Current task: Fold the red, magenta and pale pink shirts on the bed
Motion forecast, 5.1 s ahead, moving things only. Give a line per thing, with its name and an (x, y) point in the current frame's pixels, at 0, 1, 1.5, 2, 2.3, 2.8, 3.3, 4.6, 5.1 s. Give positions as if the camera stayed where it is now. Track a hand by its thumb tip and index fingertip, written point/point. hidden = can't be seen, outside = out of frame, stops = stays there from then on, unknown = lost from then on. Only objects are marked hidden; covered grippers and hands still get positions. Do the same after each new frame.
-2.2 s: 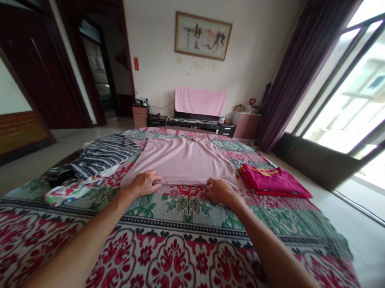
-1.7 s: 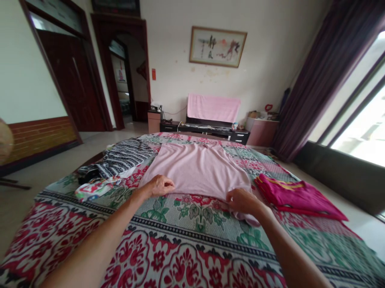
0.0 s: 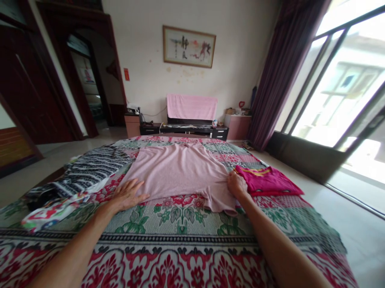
right hand: (229, 177)/(229, 177) (230, 189)/(232, 182) (232, 190)/(235, 187) (215, 193)/(217, 196) (203, 208)/(213, 205) (213, 202)/(212, 200) (223, 204)/(217, 204) (218, 204)/(212, 206) (194, 182)/(193, 180)

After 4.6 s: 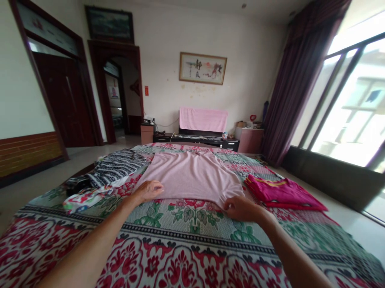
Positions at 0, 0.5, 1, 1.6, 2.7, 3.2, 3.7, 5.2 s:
right hand: (230, 210)/(224, 212) (206, 187)/(204, 185) stops

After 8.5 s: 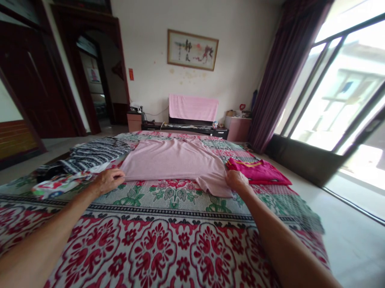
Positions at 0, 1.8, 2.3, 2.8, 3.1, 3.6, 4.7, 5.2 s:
pale pink shirt: (173, 161) (174, 158) (171, 153) (173, 153) (173, 152) (173, 152) (169, 160) (167, 160)
left hand: (124, 178)/(125, 180) (123, 174)/(126, 178) (132, 154)/(129, 153) (128, 162)/(128, 154) (126, 165)/(128, 156) (125, 158)/(126, 152) (117, 163)/(118, 162) (121, 166)/(120, 167)

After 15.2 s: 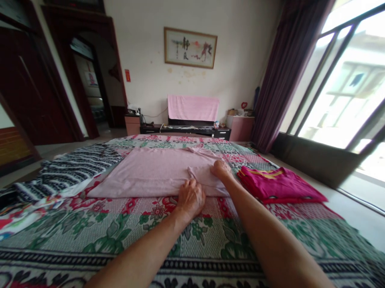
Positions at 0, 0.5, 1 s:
left hand: (202, 190)/(200, 192) (203, 190)/(199, 190) (202, 190)/(199, 184)

